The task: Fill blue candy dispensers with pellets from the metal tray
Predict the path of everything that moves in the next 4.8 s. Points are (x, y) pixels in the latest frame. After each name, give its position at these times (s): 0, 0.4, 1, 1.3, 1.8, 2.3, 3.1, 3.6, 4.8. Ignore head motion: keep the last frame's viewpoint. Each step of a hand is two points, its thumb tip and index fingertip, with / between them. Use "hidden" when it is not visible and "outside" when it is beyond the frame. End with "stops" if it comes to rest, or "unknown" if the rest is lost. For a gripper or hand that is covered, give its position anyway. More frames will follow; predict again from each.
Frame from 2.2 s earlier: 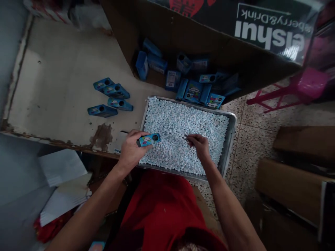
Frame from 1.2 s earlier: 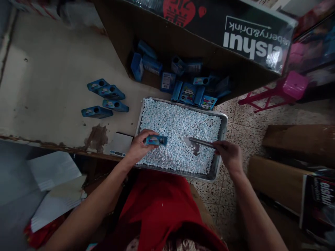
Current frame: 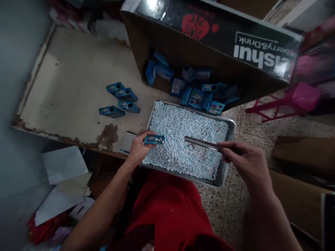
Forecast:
long narrow metal scoop: (203, 144) (207, 159) (181, 143) (196, 142) (192, 136) (182, 135) (190, 130) (184, 130) (181, 136)
blue candy dispenser: (154, 139) (126, 120) (130, 117) stops
blue candy dispenser: (186, 96) (186, 96) (177, 103) (171, 107) (163, 130) (163, 137) (158, 134) (162, 131) (159, 134)
left hand: (155, 143)/(155, 135) (128, 120)/(123, 114) unknown
right hand: (218, 149)/(215, 145) (217, 163)/(217, 163) (190, 145)/(189, 147) (212, 145)/(210, 146) (205, 137)/(204, 137) (193, 136)/(187, 135) (189, 129)/(188, 131) (198, 129)/(195, 128) (196, 136)/(194, 136)

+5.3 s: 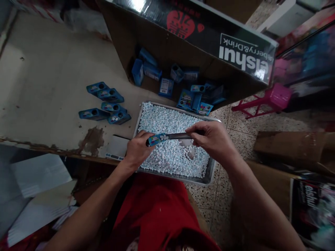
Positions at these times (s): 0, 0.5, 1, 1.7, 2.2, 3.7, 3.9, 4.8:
long narrow metal scoop: (178, 136) (179, 144) (176, 143) (209, 142) (175, 128) (191, 133) (195, 136) (173, 140)
blue candy dispenser: (157, 139) (153, 141) (152, 145) (97, 147) (85, 133) stops
blue candy dispenser: (186, 99) (186, 99) (186, 99) (186, 99) (186, 99) hidden (169, 126) (150, 128)
left hand: (154, 142)/(155, 136) (155, 147)/(152, 139) (154, 150)/(153, 141) (103, 150)/(93, 144) (149, 113)/(144, 107) unknown
right hand: (190, 133)/(184, 132) (187, 145)/(186, 145) (192, 142)/(190, 141) (220, 144)/(219, 143) (174, 128)/(174, 129) (204, 133)/(197, 132) (214, 140)/(206, 137) (188, 142)/(186, 141)

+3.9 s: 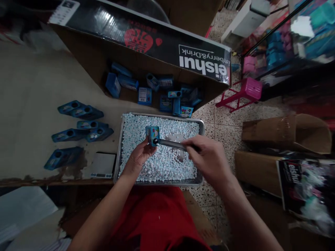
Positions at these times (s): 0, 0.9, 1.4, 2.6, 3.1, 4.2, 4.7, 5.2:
long narrow metal scoop: (172, 144) (157, 149) (156, 148) (156, 148) (163, 148) (159, 153) (157, 151) (159, 154)
blue candy dispenser: (153, 135) (133, 140) (143, 140) (135, 143) (146, 145) (127, 153) (133, 154) (142, 153)
left hand: (149, 137)/(150, 137) (127, 143)/(129, 142) (138, 142)/(139, 143) (132, 146)/(132, 144) (141, 148)/(142, 144) (131, 159)/(128, 149) (130, 160)/(133, 149) (139, 157)/(140, 151)
right hand: (189, 145)/(181, 144) (171, 148)/(170, 147) (170, 145)/(164, 144) (171, 146)/(170, 145) (169, 144)/(164, 145) (161, 151)/(159, 151) (170, 149)/(168, 148) (174, 153)/(168, 151)

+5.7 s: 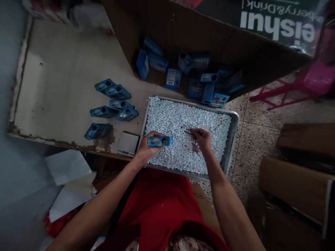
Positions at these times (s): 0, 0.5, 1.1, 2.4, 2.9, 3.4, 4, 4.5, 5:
long narrow metal scoop: (188, 131) (191, 141) (196, 148) (219, 151) (183, 138) (189, 144) (200, 148) (208, 146) (215, 144)
blue candy dispenser: (160, 141) (166, 140) (170, 142) (110, 120) stops
left hand: (163, 147)/(162, 137) (161, 145)/(164, 138) (171, 146)/(171, 138) (120, 124)/(108, 122) (150, 86)/(149, 83) (171, 115)/(171, 106) (160, 148)/(154, 133) (191, 146)/(185, 129) (205, 88)/(220, 91)
right hand: (195, 132)/(193, 132) (209, 140)/(206, 138) (213, 151)/(203, 150) (233, 158)/(235, 156) (184, 136)/(185, 138) (201, 147)/(200, 147) (207, 151)/(207, 150) (219, 153)/(216, 152) (228, 147)/(226, 148)

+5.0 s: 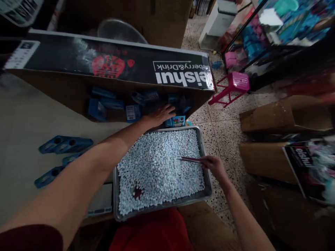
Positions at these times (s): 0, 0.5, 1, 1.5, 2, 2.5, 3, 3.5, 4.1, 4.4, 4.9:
long narrow metal scoop: (192, 160) (169, 155) (169, 163) (153, 158) (188, 164) (160, 167) (146, 167) (169, 162) (159, 162) (149, 164) (144, 171)
blue candy dispenser: (167, 116) (165, 114) (132, 143) (134, 160) (131, 155) (126, 165) (131, 170) (126, 166) (123, 171) (129, 170) (131, 170)
left hand: (164, 116)/(176, 115) (173, 120)/(166, 121) (129, 150)/(127, 138) (127, 166)/(137, 156) (131, 160)/(132, 149) (120, 171)/(127, 159) (126, 176)/(135, 161) (122, 172)/(128, 161) (119, 177)/(125, 165) (124, 177)/(132, 163) (126, 175)/(133, 163)
right hand: (201, 160)/(201, 160) (169, 157)/(168, 157) (185, 164)/(183, 162) (166, 154)/(163, 153) (201, 166)/(199, 164) (168, 166)/(168, 165) (160, 163)/(157, 161) (186, 165)/(184, 160) (167, 159)/(167, 157) (162, 161)/(161, 159) (159, 166)/(154, 165)

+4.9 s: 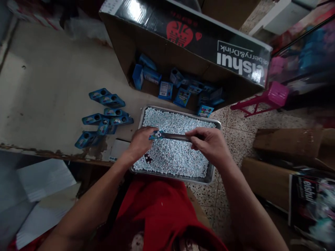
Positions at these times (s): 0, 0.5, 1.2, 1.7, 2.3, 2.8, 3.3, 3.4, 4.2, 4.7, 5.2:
long narrow metal scoop: (175, 137) (182, 142) (173, 140) (187, 144) (192, 155) (208, 157) (176, 142) (174, 142) (168, 122) (204, 142) hidden
blue candy dispenser: (156, 135) (148, 139) (155, 141) (157, 138) (127, 135) (120, 115) stops
blue candy dispenser: (166, 90) (166, 90) (166, 90) (166, 90) (166, 90) (166, 90) (168, 91) (168, 93) (160, 122) (162, 126) (152, 127)
left hand: (151, 138)/(158, 131) (146, 142)/(150, 134) (152, 143)/(160, 137) (151, 142)/(157, 134) (129, 138)/(127, 130) (122, 121)/(112, 114) (175, 88)/(169, 85) (175, 89)/(169, 88) (154, 126)/(157, 120) (157, 133)/(169, 124) (147, 122)/(155, 122)
right hand: (190, 136)/(185, 135) (186, 144)/(186, 144) (187, 139)/(184, 138) (201, 148)/(199, 145) (202, 158)/(201, 156) (219, 161)/(218, 161) (174, 141)/(173, 143) (175, 141)/(174, 143) (178, 122)/(175, 122) (218, 144)/(215, 142) unknown

